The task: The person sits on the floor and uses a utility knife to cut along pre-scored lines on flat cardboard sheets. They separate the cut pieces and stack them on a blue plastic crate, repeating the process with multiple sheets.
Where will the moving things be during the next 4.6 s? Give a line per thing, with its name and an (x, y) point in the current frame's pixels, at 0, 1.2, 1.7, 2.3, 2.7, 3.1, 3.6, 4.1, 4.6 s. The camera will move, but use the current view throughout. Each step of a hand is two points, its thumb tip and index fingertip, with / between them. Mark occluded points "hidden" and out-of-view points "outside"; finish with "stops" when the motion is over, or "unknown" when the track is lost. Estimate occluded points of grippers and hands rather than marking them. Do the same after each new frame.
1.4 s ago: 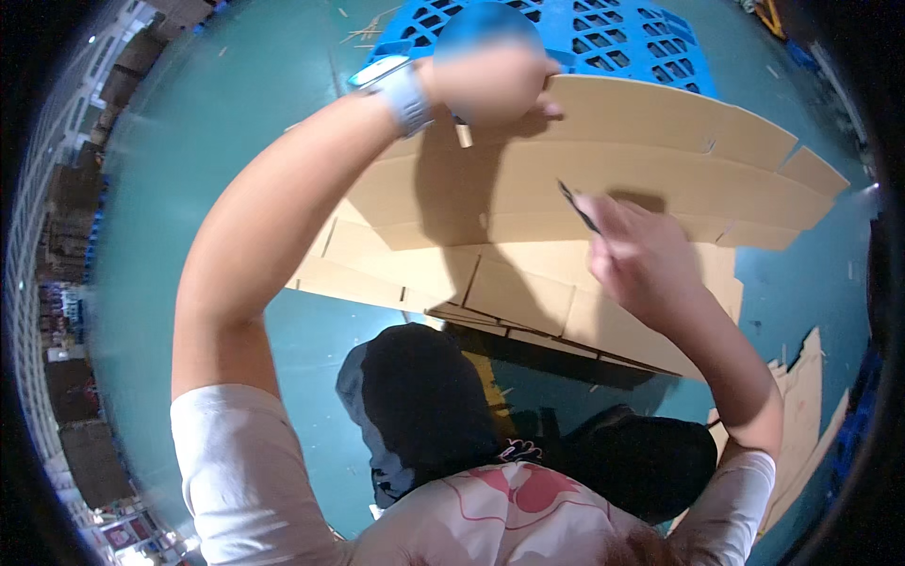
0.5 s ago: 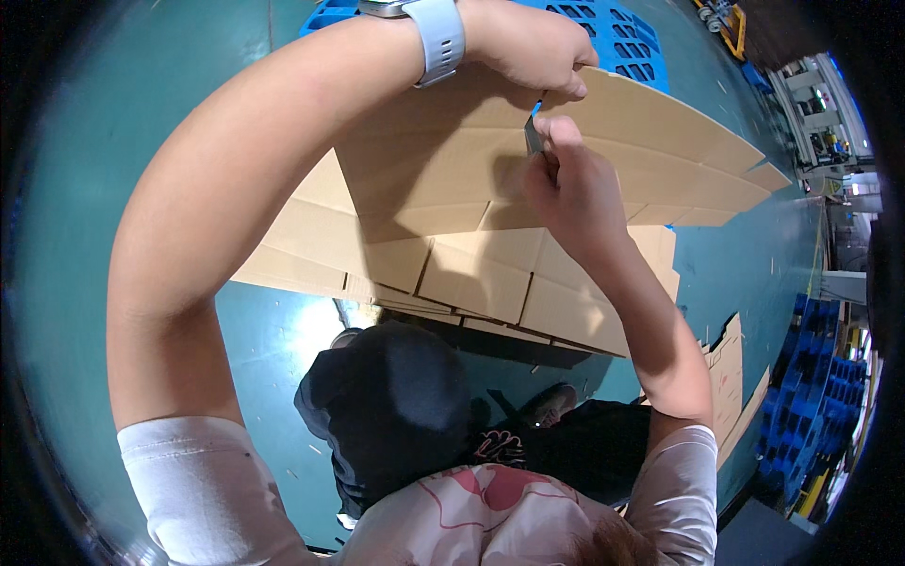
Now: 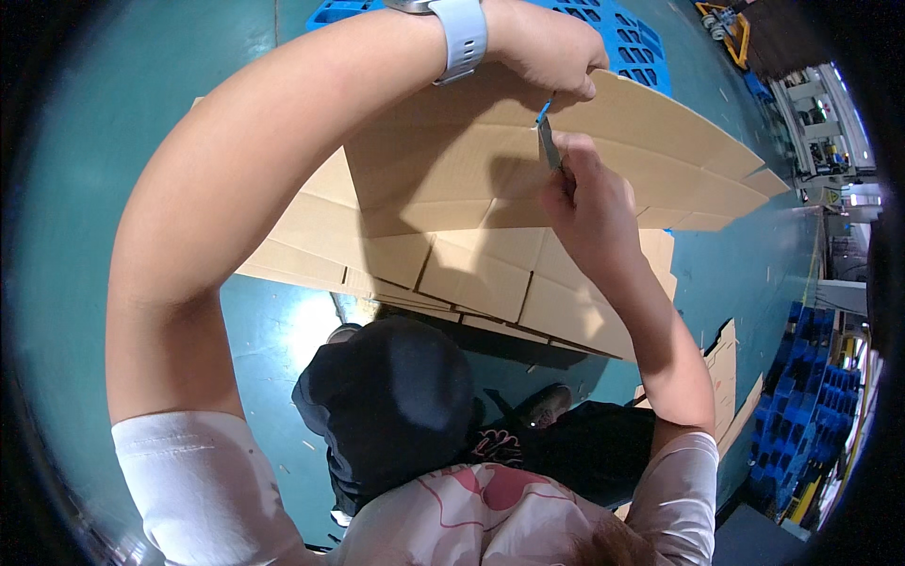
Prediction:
flat metal knife blade: (550, 147) (520, 301) stops
single slotted cardboard sheet: (544, 163) (565, 163) (574, 159) (564, 159) (555, 171) (539, 197) (533, 221) (524, 194) (514, 168)
left hand: (592, 91)/(570, 93) (596, 124)/(555, 114) (595, 130)/(545, 112) (588, 137)/(533, 118) (613, 159)/(568, 143) (637, 187)/(595, 175) (655, 203)/(612, 201) (636, 186)/(607, 175) (643, 174)/(630, 158)
right hand: (548, 180)/(561, 152) (525, 167)/(529, 170) (515, 165)/(520, 167) (519, 166)/(520, 174) (527, 175)/(520, 181) (544, 185)/(530, 198) (549, 205)/(552, 217) (539, 200)/(544, 203) (533, 188)/(546, 162)

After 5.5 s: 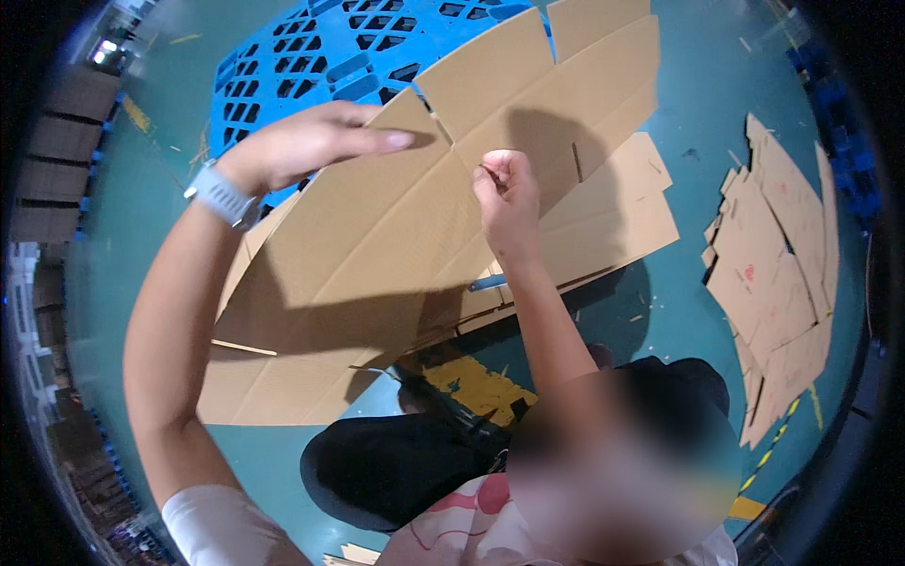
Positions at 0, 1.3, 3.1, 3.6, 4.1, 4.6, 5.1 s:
single slotted cardboard sheet: (431, 226) (474, 178) (454, 197) (461, 185) (498, 161) (503, 150) (507, 143)
left hand: (406, 147)/(408, 145) (437, 140)/(437, 137) (482, 135)/(484, 139) (453, 129)/(463, 137) (488, 55)/(476, 93) (502, 84)/(489, 96) (508, 82)/(500, 87)
right hand: (475, 174)/(484, 165) (448, 180)/(479, 158) (486, 168)/(491, 175) (414, 258)/(430, 257) (496, 148)/(512, 137) (486, 140)/(511, 126) (485, 140)/(511, 124)

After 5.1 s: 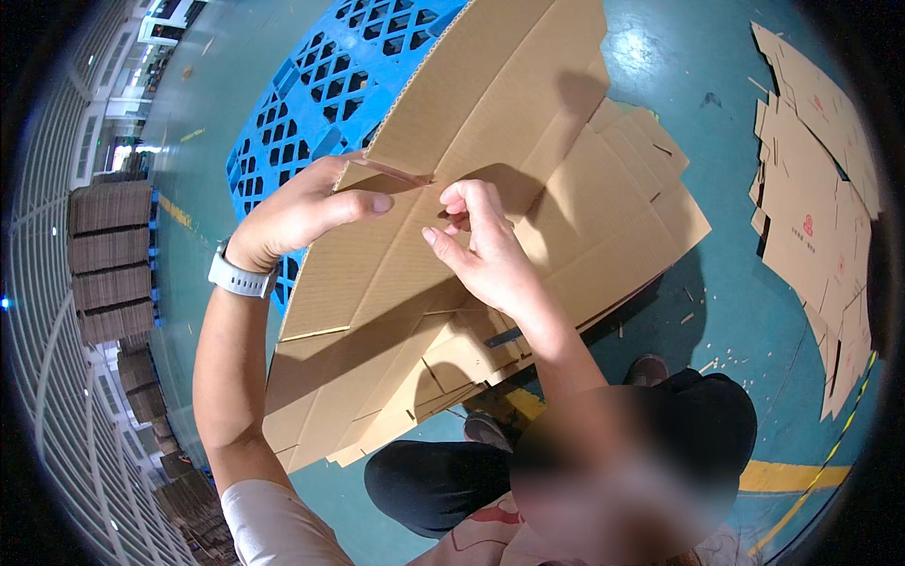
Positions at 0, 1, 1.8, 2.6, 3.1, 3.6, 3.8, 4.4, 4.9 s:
flat metal knife blade: (503, 338) (503, 338) (503, 338) (493, 341) (637, 352) (693, 323) stops
single slotted cardboard sheet: (424, 255) (409, 268) (384, 299) (455, 221) (493, 244) (462, 224) (470, 211) (606, 211) (606, 211)
left hand: (386, 203)/(409, 178) (410, 207)/(448, 166) (317, 238)/(326, 213) (311, 215)/(310, 198) (393, 207)/(379, 205) (369, 212)/(366, 207) (381, 193)/(372, 178) (529, 195)/(545, 150) (567, 228)/(584, 185)
right hand: (427, 230)/(449, 200) (445, 197)/(464, 200) (564, 322)/(555, 310) (501, 332)/(502, 323) (655, 353)/(656, 346) (604, 287)/(611, 270) (615, 292)/(615, 276) (788, 259)/(777, 264) (783, 253)/(775, 257)

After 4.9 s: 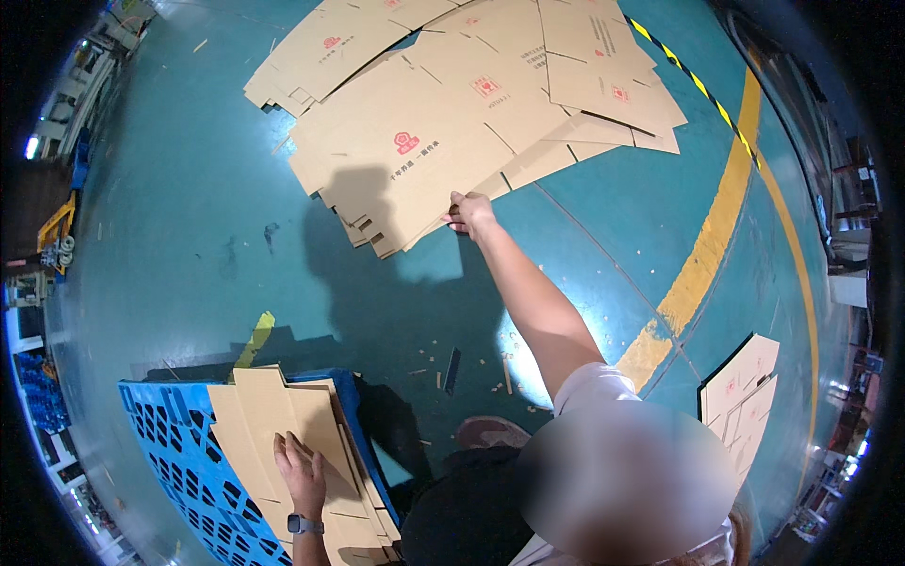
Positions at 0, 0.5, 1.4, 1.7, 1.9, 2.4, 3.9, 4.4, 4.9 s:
bunch of printed cardboard sheets: (452, 113) (457, 117) (446, 109) (441, 101) (434, 95) (438, 99) (522, 240) (487, 169) (520, 211)
left hand: (315, 458)/(288, 435) (318, 453)/(291, 429) (322, 457)/(294, 431) (328, 458)/(301, 434) (329, 460)/(303, 436) (326, 455)/(299, 432) (426, 287)/(393, 254) (347, 235)/(319, 216) (399, 359)/(379, 337)
right hand: (452, 191)/(455, 201) (487, 188)/(491, 195) (451, 162)/(462, 170) (445, 149)/(458, 159) (436, 138)/(441, 147) (443, 140)/(447, 147) (562, 309)/(557, 310) (486, 253)/(467, 281) (462, 283)/(457, 302)

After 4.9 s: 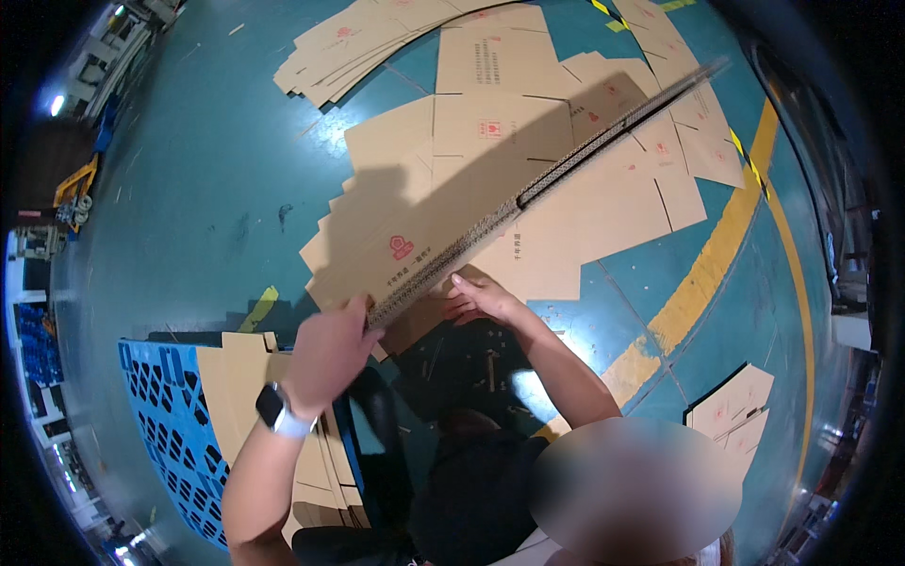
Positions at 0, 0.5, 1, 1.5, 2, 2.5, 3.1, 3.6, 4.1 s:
bunch of printed cardboard sheets: (516, 212) (482, 193) (474, 198) (506, 231) (542, 201) hidden outside (249, 556) (252, 565)
left hand: (377, 332)/(361, 310) (293, 297)/(284, 285) (296, 302)/(287, 288) (360, 359)/(354, 340) (497, 445)/(495, 405) (111, 425)/(73, 403) outside outside outside
right hand: (455, 276)/(449, 295) (559, 138)/(551, 85) (527, 107)/(503, 65) (612, 97)/(633, 70) (623, 17)/(624, 16) unknown

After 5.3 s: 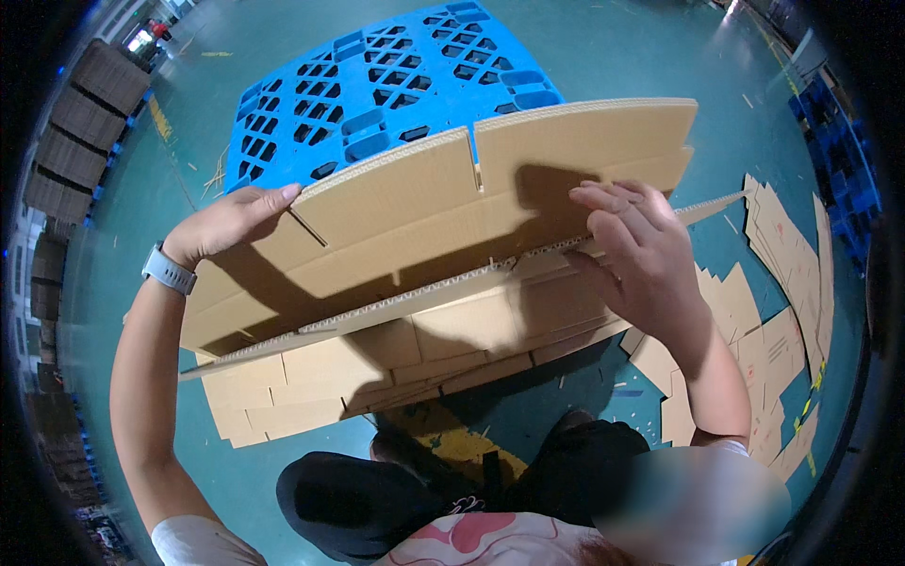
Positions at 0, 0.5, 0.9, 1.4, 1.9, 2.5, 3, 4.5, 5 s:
flat metal knife blade: (628, 393) (628, 393) (628, 393) (628, 393) (628, 393) (628, 393) hidden hidden (644, 383)
bunch of printed cardboard sheets: (403, 226) (409, 221) (402, 227) (421, 216) (418, 225) (401, 218) (415, 224) (466, 204) (453, 239)
pair of printed cardboard sheets: (445, 287) (443, 278) (452, 339) (477, 347) (462, 336) (426, 316) (711, 353) (723, 406) (723, 406)
left hand: (295, 188)/(265, 231) (296, 198)/(294, 231) (303, 162)/(301, 198) (306, 158)/(293, 192) (287, 255)/(311, 169) (316, 183)/(318, 169) (322, 162)/(313, 154) (331, 169)/(335, 121) (389, 182)/(383, 150)
right hand: (584, 257)/(604, 235) (563, 222)/(590, 203) (603, 325)/(631, 306) (599, 363)/(620, 347) (592, 338)/(594, 299) (471, 310)/(467, 295) (828, 409)/(831, 402) (628, 405)/(630, 401) (639, 402)/(643, 399)

